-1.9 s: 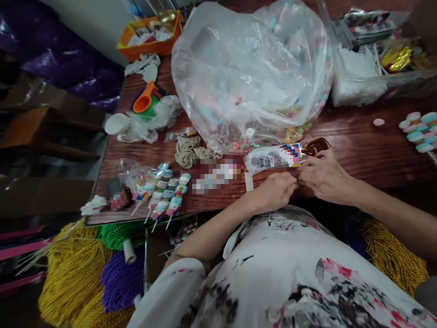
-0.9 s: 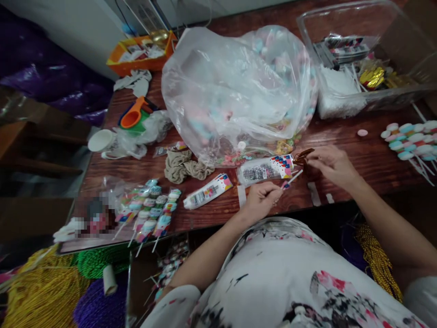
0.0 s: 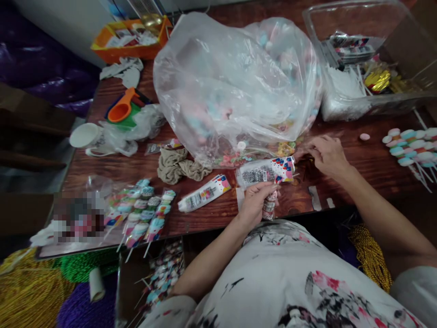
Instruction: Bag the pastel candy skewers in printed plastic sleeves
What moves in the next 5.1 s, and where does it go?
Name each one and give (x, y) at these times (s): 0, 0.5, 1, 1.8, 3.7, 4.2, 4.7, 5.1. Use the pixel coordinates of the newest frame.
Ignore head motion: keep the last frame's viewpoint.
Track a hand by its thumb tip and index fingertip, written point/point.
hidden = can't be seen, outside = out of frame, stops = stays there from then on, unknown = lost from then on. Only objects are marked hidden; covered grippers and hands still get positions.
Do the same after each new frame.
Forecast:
pastel candy skewer in printed sleeve: (270, 202) (291, 199) (296, 202) (293, 194) (277, 240) (295, 202) (293, 216) (287, 195)
gold twist tie: hidden hidden hidden (303, 187) hidden hidden (294, 194) hidden
left hand: (279, 187)/(278, 189) (304, 185)/(303, 186) (312, 190)/(309, 192) (298, 189)/(298, 196) (293, 255)/(287, 247) (309, 244)/(307, 241) (296, 203)/(301, 195) (280, 201)/(280, 201)
right hand: (311, 151)/(309, 152) (320, 173)/(316, 172) (336, 170)/(329, 170) (312, 192)/(307, 191) (299, 244)/(302, 244) (303, 203)/(306, 210) (301, 196)/(297, 199) (285, 197)/(289, 202)

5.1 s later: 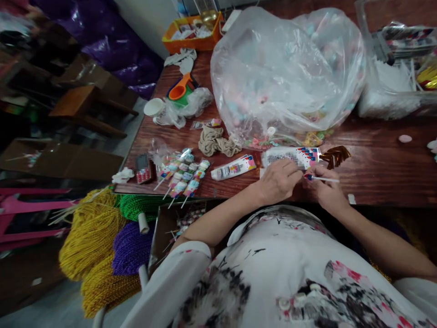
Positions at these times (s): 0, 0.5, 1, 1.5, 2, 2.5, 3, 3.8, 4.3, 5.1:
left hand: (300, 180)/(299, 182) (180, 243)/(182, 246) (290, 169)/(291, 167) (284, 163)/(290, 155) (288, 162)/(291, 160) (288, 157)/(286, 160) (286, 158)/(286, 158) (286, 159)/(287, 159) stops
right hand: (305, 177)/(307, 183) (282, 213)/(277, 212) (297, 198)/(292, 198) (388, 177)/(384, 175) outside outside outside outside outside unknown

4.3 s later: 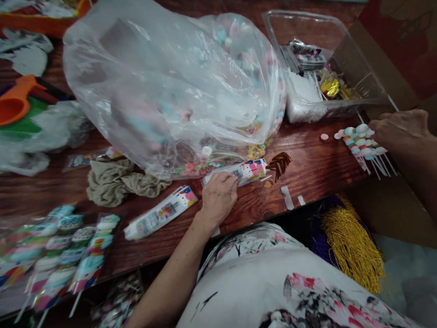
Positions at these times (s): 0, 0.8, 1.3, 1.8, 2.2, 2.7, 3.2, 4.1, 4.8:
pink and blue candy skewer: hidden hidden hidden hidden (277, 179) (273, 183) (260, 188) (251, 194) (257, 193)
printed plastic sleeve: hidden (242, 177) (242, 177) (242, 178) (241, 179) (242, 182) (242, 185) (246, 193) hidden
left hand: (236, 182)/(238, 181) (235, 185)/(240, 184) (235, 183)/(236, 183) (234, 182)/(235, 183) (234, 182)/(230, 186) (236, 185)/(233, 188) (239, 188)/(236, 190) (238, 194)/(243, 186) (255, 207)/(260, 201)

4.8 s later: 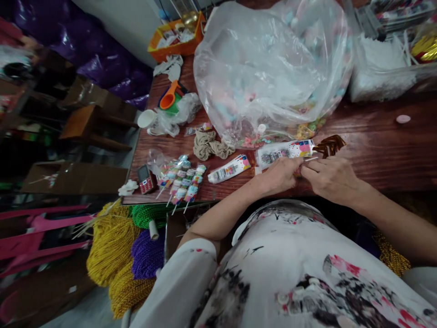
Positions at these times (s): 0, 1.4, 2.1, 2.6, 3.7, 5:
pink and blue candy skewer: (299, 164) (288, 167) (288, 190) (276, 203) (292, 179) (281, 181)
printed plastic sleeve: hidden (288, 167) (286, 193) (274, 204) (292, 178) (281, 182)
left hand: (296, 177)/(301, 174) (295, 153)/(293, 155) (297, 176)/(299, 181) (296, 192)/(290, 198) (293, 181)/(295, 187) (290, 173)/(289, 173)
right hand: (309, 172)/(303, 174) (301, 152)/(296, 138) (295, 169)/(295, 171) (302, 189)/(293, 191) (342, 145)/(338, 146) (382, 168)/(381, 167)

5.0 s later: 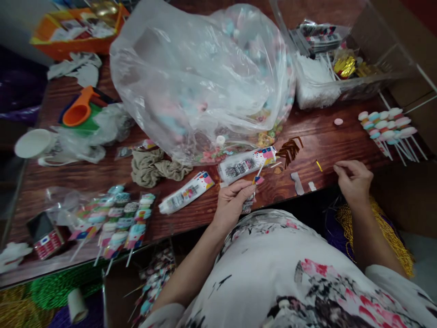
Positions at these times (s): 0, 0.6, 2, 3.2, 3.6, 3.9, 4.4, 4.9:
pink and blue candy skewer: (249, 199) (259, 192) (257, 190) (249, 239) (269, 192) (274, 182) (257, 176) (258, 218)
printed plastic sleeve: (249, 200) (259, 192) (257, 190) (248, 239) (269, 192) (274, 182) (257, 176) (258, 220)
gold twist tie: (319, 166) hidden (264, 184) hidden (265, 183) (263, 184) (260, 187) (256, 190)
left hand: (256, 188)/(257, 187) (266, 188)/(268, 186) (260, 188)/(265, 193) (268, 247)/(271, 242) (272, 225)/(276, 220) (262, 183)/(271, 180) (244, 176)/(253, 160) (257, 199)/(255, 170)
right hand: (333, 166)/(332, 165) (316, 157)/(317, 155) (265, 191)/(267, 184) unknown

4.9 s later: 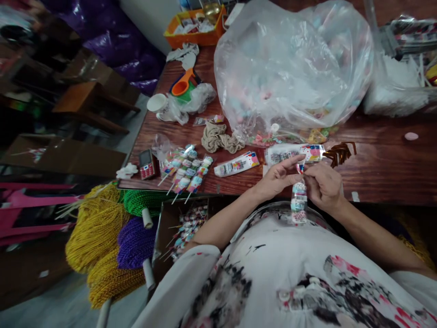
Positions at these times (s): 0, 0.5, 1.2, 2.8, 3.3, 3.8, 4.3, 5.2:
pink and blue candy skewer: (298, 199) (280, 189) hidden hidden hidden hidden hidden hidden
printed plastic sleeve: (298, 200) (280, 189) hidden hidden hidden hidden hidden hidden
pink and white candy skewer: hidden hidden hidden outside (352, 159) (329, 162) (322, 161) (311, 160)
left hand: (305, 180)/(306, 157) (280, 197)/(285, 197) (278, 192)/(276, 191) (292, 154)/(290, 155) (289, 153)/(287, 156) (293, 154)/(288, 158) (292, 157)/(290, 159) (290, 159)/(298, 153)
right hand: (308, 178)/(302, 180) (281, 193)/(287, 196) (292, 197)/(289, 200) outside (379, 179)/(379, 174) (359, 176)/(352, 172) (355, 174)/(344, 169) (344, 172)/(335, 168)

